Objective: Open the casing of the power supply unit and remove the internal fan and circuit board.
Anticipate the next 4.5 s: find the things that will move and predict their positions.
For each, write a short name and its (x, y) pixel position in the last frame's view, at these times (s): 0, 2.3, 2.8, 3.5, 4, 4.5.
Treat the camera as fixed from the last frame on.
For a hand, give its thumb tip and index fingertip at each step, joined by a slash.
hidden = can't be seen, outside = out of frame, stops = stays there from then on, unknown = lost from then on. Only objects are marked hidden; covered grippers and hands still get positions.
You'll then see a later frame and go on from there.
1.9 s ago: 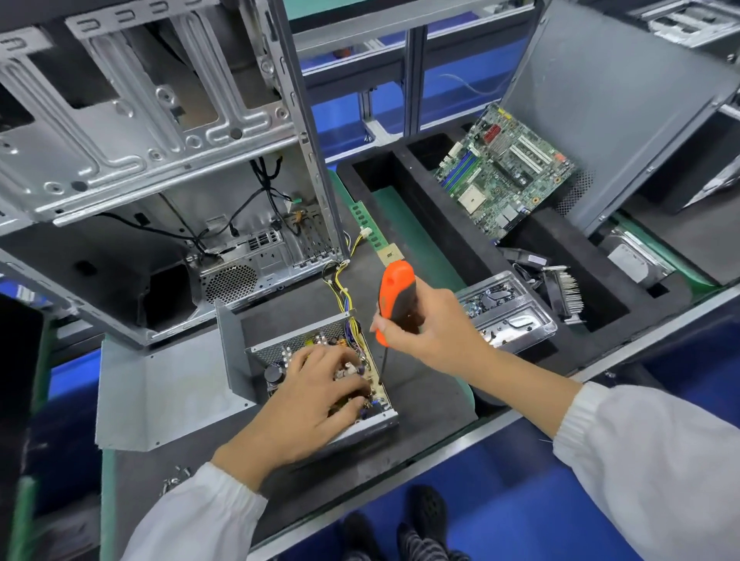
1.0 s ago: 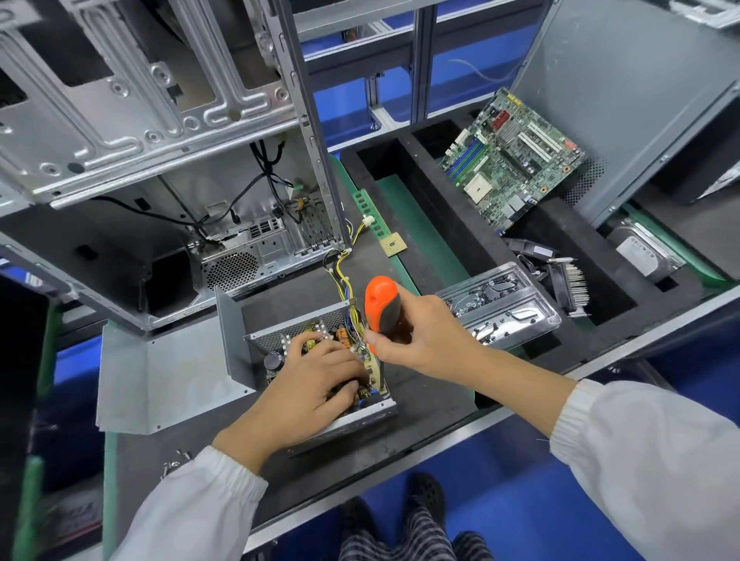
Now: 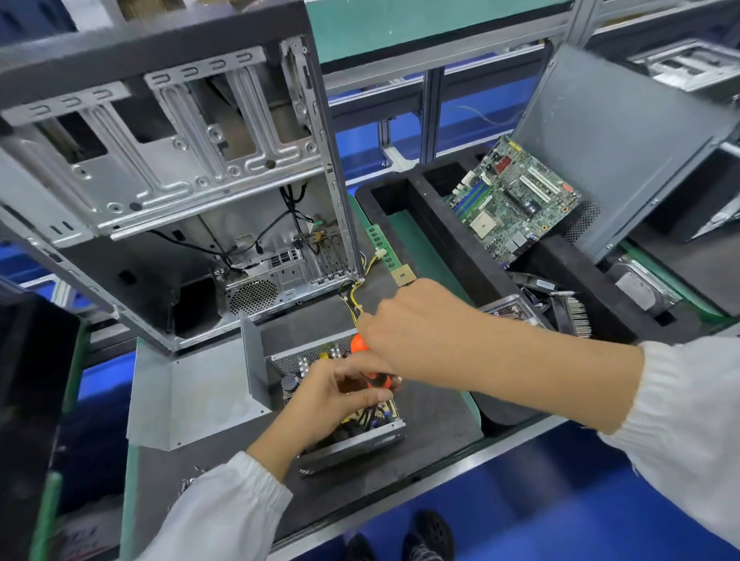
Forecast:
orange and black screwdriver: (372, 368) (385, 360) (383, 357) (379, 353) (394, 351) (378, 293)
left hand: (394, 396)/(400, 376) (414, 385)/(419, 361) unknown
right hand: (337, 356)/(373, 335) (391, 390)/(359, 335) unknown

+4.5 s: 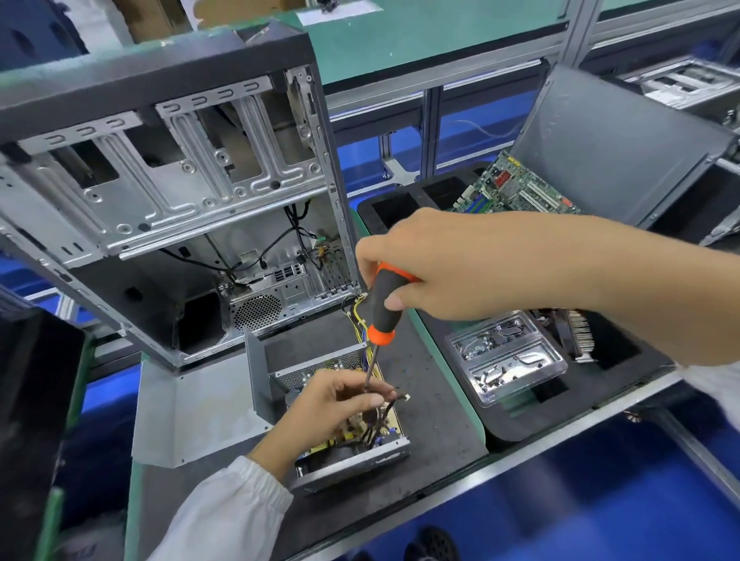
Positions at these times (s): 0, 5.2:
orange and black screwdriver: (383, 315) (373, 373)
left hand: (381, 399)/(394, 390) (339, 456)/(325, 457)
right hand: (380, 303)/(368, 286) (355, 371)/(328, 368)

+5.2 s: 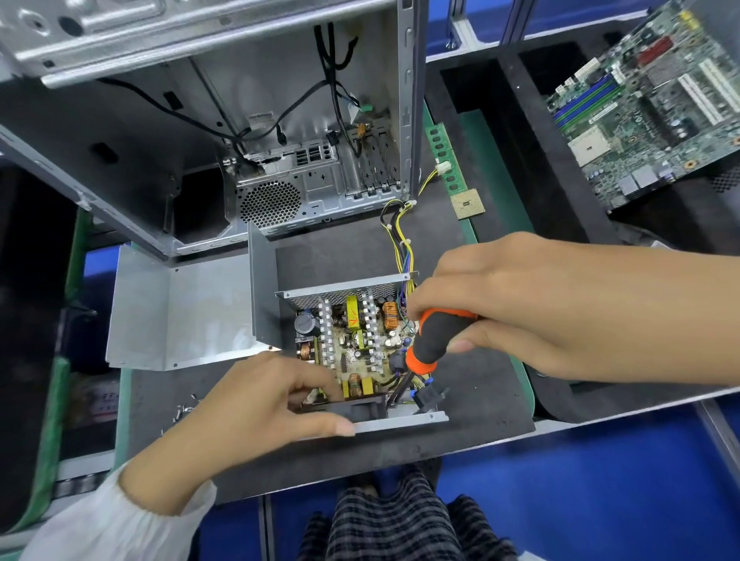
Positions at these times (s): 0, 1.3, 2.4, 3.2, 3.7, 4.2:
orange and black screwdriver: (430, 345) (378, 353) (315, 364) (361, 370) (391, 360) (379, 354)
black cooling fan: (345, 408) (232, 367) (201, 304) (208, 309) (179, 306) (179, 306)
left hand: (356, 428)/(337, 411) (224, 324)/(215, 362) (219, 292)/(223, 278) (221, 256)/(205, 248) (377, 342)/(375, 335) (382, 348)/(376, 344)
right hand: (403, 337)/(359, 321) (360, 327)/(319, 319) (307, 367)/(292, 344) (353, 366)/(323, 332) (386, 339)/(356, 321) (373, 353)/(353, 326)

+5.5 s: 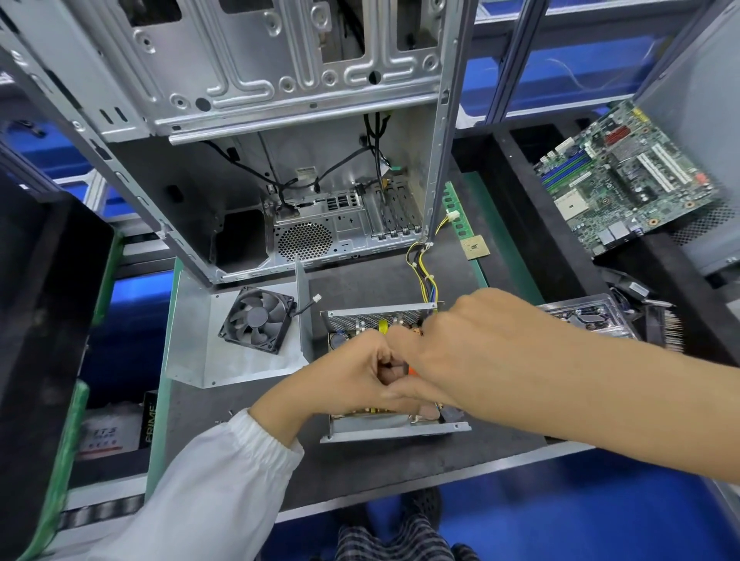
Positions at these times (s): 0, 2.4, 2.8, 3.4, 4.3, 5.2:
orange and black screwdriver: (412, 372) (433, 371) (436, 373) (435, 374) (435, 375) (433, 350)
left hand: (451, 402)/(419, 403) (434, 399)/(444, 387) (437, 397)/(453, 383) (440, 397)/(452, 381) (445, 404)/(447, 390) (442, 404)/(446, 385)

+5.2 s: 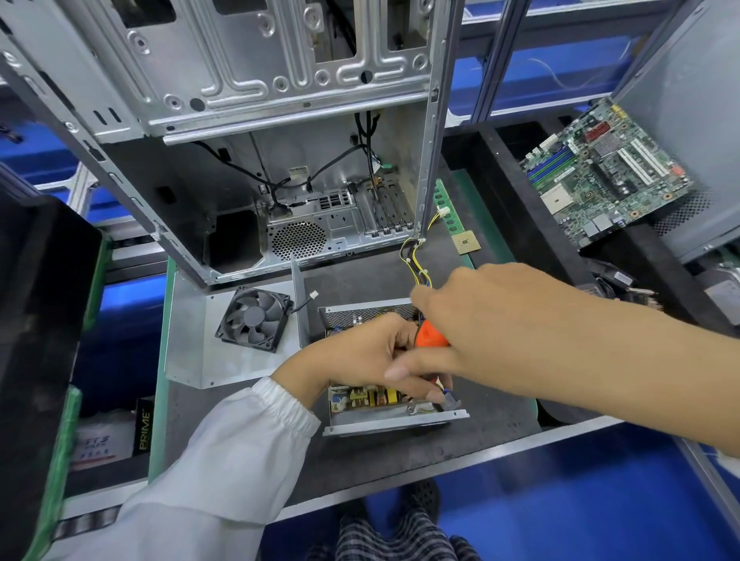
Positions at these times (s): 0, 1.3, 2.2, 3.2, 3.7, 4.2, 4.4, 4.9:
orange and black screwdriver: (431, 340) (427, 351) (444, 351) (453, 356) (452, 361) (451, 366) (449, 367) (426, 386)
left hand: (441, 392)/(444, 374) (398, 396)/(409, 397) (408, 392)/(396, 401) (397, 400)/(373, 412) (383, 393)/(404, 403) (380, 399)/(398, 409) (380, 394)/(396, 405) (383, 389)/(407, 396)
right hand: (386, 369)/(429, 314) (439, 346)/(407, 348) (446, 357)/(423, 346) (434, 363)/(437, 353) unknown

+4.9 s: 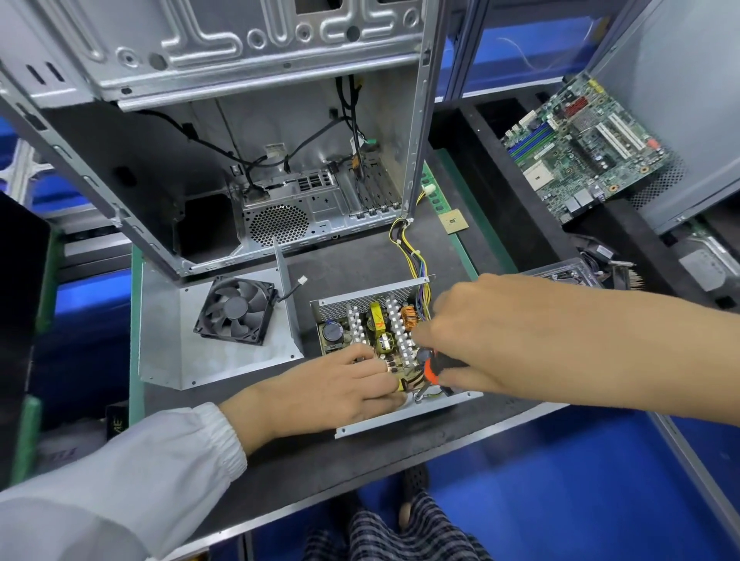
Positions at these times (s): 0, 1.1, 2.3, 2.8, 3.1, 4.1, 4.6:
orange and black screwdriver: (434, 368) (452, 347) (451, 334) (448, 348) (453, 357) (448, 351) (452, 322)
left hand: (383, 375)/(406, 380) (444, 381)/(447, 371) (458, 385)/(480, 354) (458, 386)/(442, 359) (444, 386)/(440, 369) (424, 338)/(434, 312) (402, 336)/(401, 337)
right hand: (421, 361)/(438, 343) (458, 369)/(414, 351) (408, 354)/(440, 314) (410, 344)/(445, 308) (461, 376)/(417, 366) (438, 364)/(415, 347) (435, 332)/(443, 310)

